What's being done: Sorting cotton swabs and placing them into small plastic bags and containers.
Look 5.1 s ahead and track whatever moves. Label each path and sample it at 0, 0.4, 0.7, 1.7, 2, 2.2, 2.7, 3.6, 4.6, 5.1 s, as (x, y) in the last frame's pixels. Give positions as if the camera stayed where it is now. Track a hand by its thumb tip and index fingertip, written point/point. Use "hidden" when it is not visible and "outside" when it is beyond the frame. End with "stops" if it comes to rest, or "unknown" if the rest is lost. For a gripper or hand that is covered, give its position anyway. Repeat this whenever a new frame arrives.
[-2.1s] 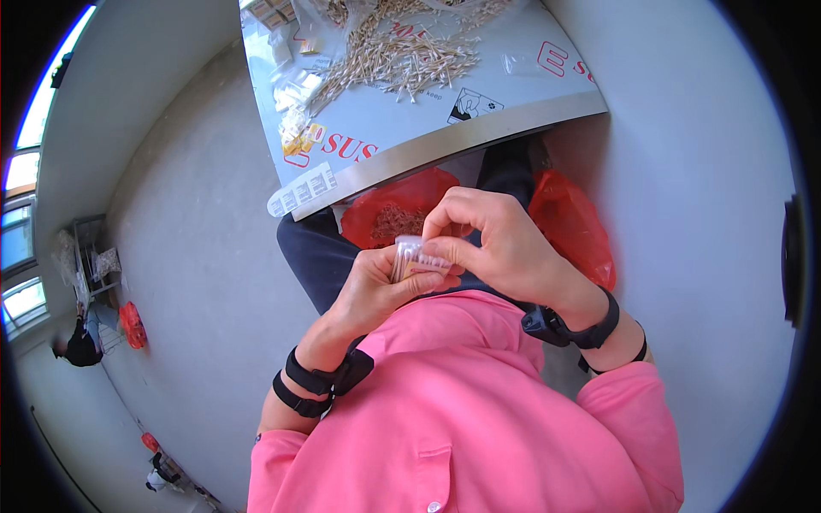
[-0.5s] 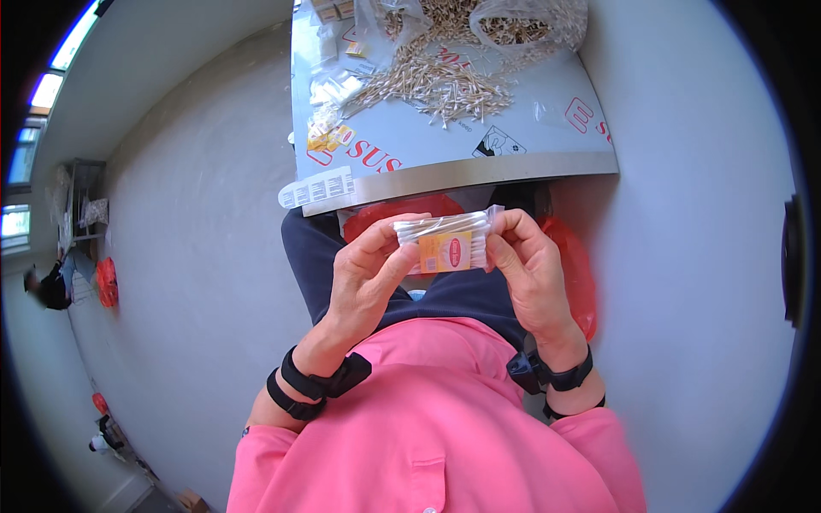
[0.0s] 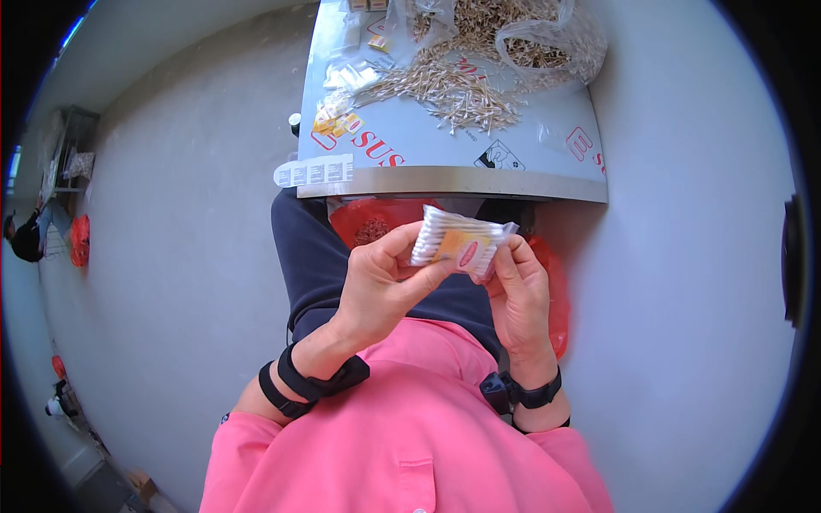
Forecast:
clear packet of cotton swabs with yellow label: (460, 244) (500, 300) (496, 322) (423, 278) (424, 302) (433, 312) (440, 302) (472, 240) (550, 162) (550, 162)
left hand: (448, 265)/(445, 225) (462, 318)/(474, 282) (454, 344)/(465, 317) (414, 296)/(404, 260) (417, 329)/(415, 276) (407, 298)/(418, 279) (427, 303)/(429, 297) (462, 237)/(464, 236) (373, 135)/(363, 126) (343, 83)/(342, 85)
right hand: (499, 248)/(487, 245) (501, 287)/(492, 277) (503, 287)/(491, 278) (442, 304)/(467, 263) (464, 297)/(467, 288) (470, 293)/(470, 293) (444, 309)/(455, 296) (479, 241)/(485, 240) (458, 143)/(456, 138) (407, 144)/(412, 128)

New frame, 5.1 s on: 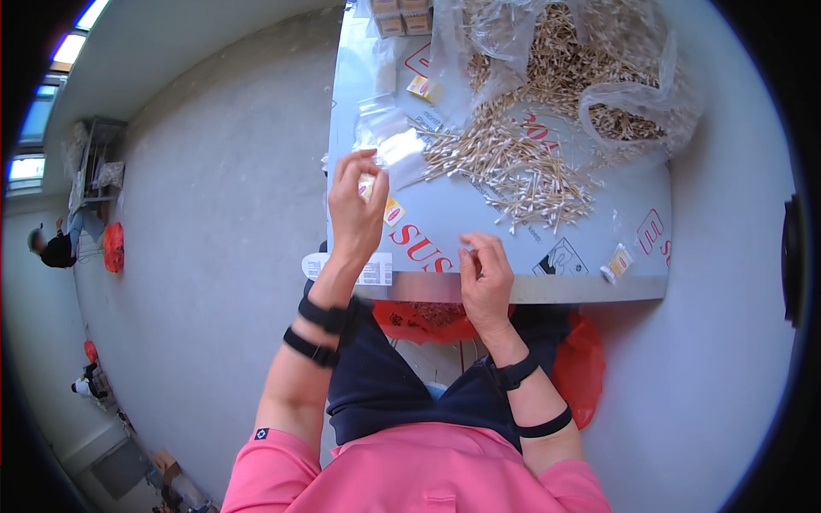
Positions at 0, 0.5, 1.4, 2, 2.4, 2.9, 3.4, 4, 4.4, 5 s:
small empty clear zip bag: (395, 156) (441, 308) (447, 331) (405, 341) (389, 346) (389, 342) (372, 342) (373, 347) (366, 342) (361, 343)
left hand: (373, 168)/(371, 170) (426, 307)/(426, 288) (436, 321)/(434, 282) (363, 336)/(349, 327) (381, 363)/(386, 348) (378, 368)/(383, 362) (374, 365)/(380, 360) (366, 368)/(369, 361) (366, 375)/(366, 363) (365, 368)/(370, 360)
right hand: (456, 253)/(462, 234) (469, 302)/(469, 282) (449, 310)/(457, 323) (413, 351)/(415, 353) (376, 367)/(396, 373) (377, 368)/(389, 370) (379, 368)/(383, 369) (373, 364)/(376, 366) (366, 360)/(373, 363) (371, 368)/(377, 369)

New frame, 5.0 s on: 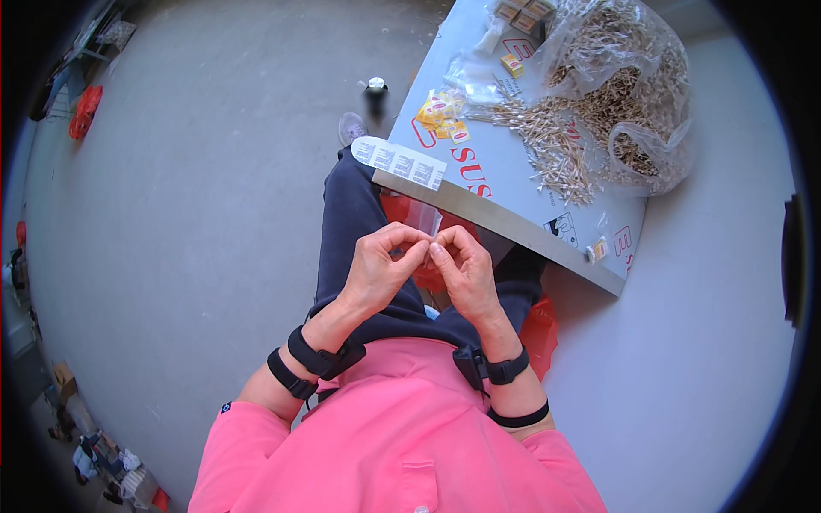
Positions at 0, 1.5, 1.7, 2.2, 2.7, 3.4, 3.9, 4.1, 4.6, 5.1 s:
small empty clear zip bag: (423, 222) (442, 226) (424, 219) (432, 235) (428, 243) (419, 239) (373, 166) (345, 127) (346, 139) (357, 148)
left hand: (425, 245)/(428, 241) (433, 258)/(438, 246) (428, 255)/(436, 244) (440, 263)/(440, 252) (429, 260)/(431, 259) (428, 247)/(430, 247) (363, 178)/(356, 175) (338, 142)/(334, 137) (344, 151)/(342, 146) (368, 168)/(362, 157)
right hand: (430, 246)/(435, 250) (442, 240)/(448, 246) (443, 242)/(441, 240) (443, 248)/(443, 253) (434, 265)/(436, 269) (434, 250)/(435, 254) (387, 184)/(389, 187) (375, 158)/(380, 158) (393, 193)/(396, 189) (365, 133)/(367, 122)

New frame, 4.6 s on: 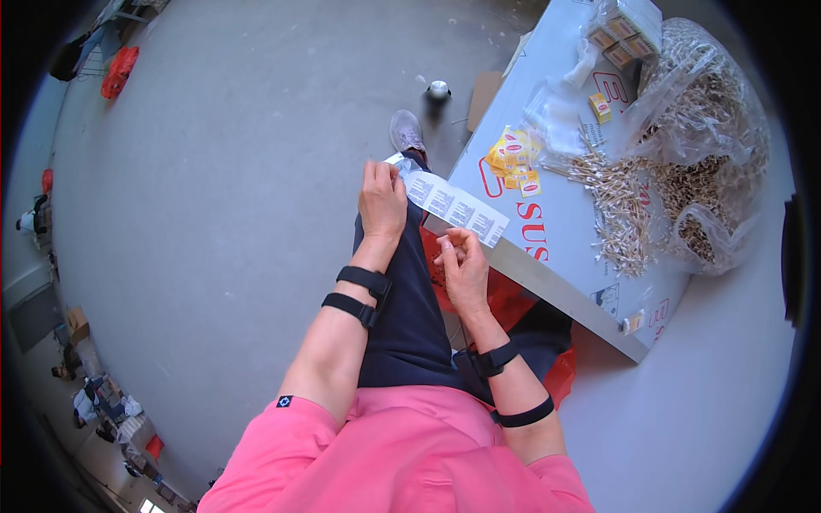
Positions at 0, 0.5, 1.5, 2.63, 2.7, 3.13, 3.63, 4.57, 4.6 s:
small empty clear zip bag: (400, 168) (411, 184) (431, 195) (444, 201) stops
small bunch of cotton swabs: hidden hidden hidden hidden hidden (532, 261) (519, 246) (522, 252) (523, 252)
wooden cotton swab: hidden hidden hidden hidden hidden (554, 249) (546, 246) (536, 269) (536, 269)
left hand: (395, 176)/(393, 171) (421, 205)/(416, 193) (425, 193)/(423, 192) (573, 241)/(576, 232) (565, 240)/(568, 234) (523, 258)/(532, 253) (506, 245)/(515, 240) (517, 255)/(534, 238) (520, 252)/(536, 236)
right hand: (444, 240)/(448, 234) (422, 158)/(425, 144) (447, 179)/(448, 177) (580, 267)/(585, 268) (580, 269)/(585, 270) (562, 266)/(570, 265) (543, 250)/(553, 251) (547, 269)/(555, 270) (548, 268)/(557, 269)

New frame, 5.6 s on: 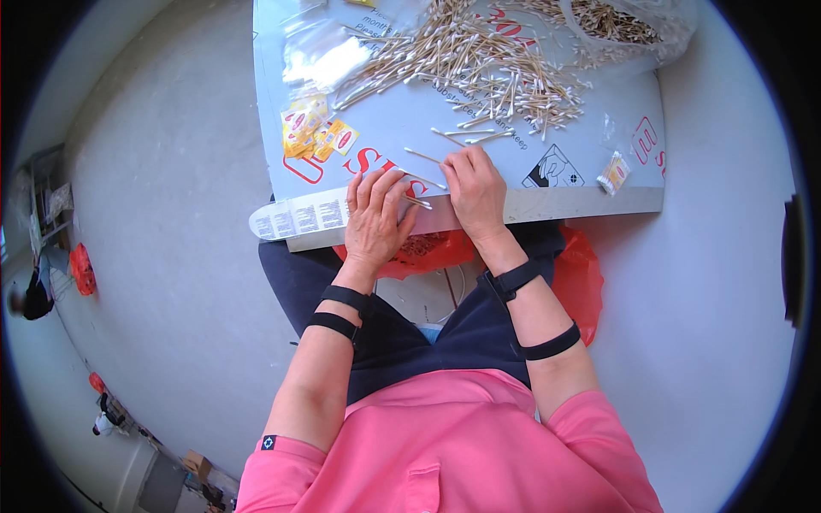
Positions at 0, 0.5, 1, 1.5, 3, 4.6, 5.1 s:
wooden cotton swab: (426, 156) (447, 148) (467, 155) (467, 155) hidden hidden hidden
right hand: (442, 169)/(453, 166) (468, 164)/(475, 162) (496, 149)/(499, 140) (502, 149)/(509, 139) (411, 141)/(425, 104) (485, 125)/(489, 119) (504, 165)/(509, 154)

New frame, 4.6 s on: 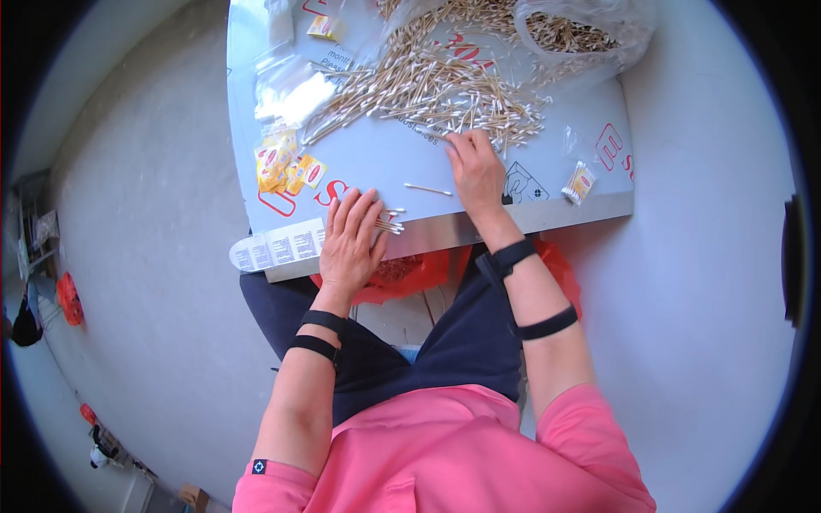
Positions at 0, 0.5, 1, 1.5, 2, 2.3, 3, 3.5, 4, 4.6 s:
wooden cotton swab: (428, 189) (428, 189) (416, 164) hidden hidden hidden hidden hidden hidden hidden
wooden cotton swab: hidden (426, 150) (423, 150) (420, 191) (414, 179) (414, 179) (411, 180) (450, 244) hidden hidden
wooden cotton swab: hidden hidden hidden hidden hidden hidden hidden hidden (465, 134) (414, 175)
right hand: (447, 150)/(450, 144) (467, 187)/(472, 176) (427, 170)/(435, 163) (416, 185)/(421, 176) (459, 144)/(465, 141) (443, 169)/(451, 167) (407, 183)/(416, 176) (451, 240)/(453, 238) (450, 140)/(460, 142) (424, 182)/(432, 175)

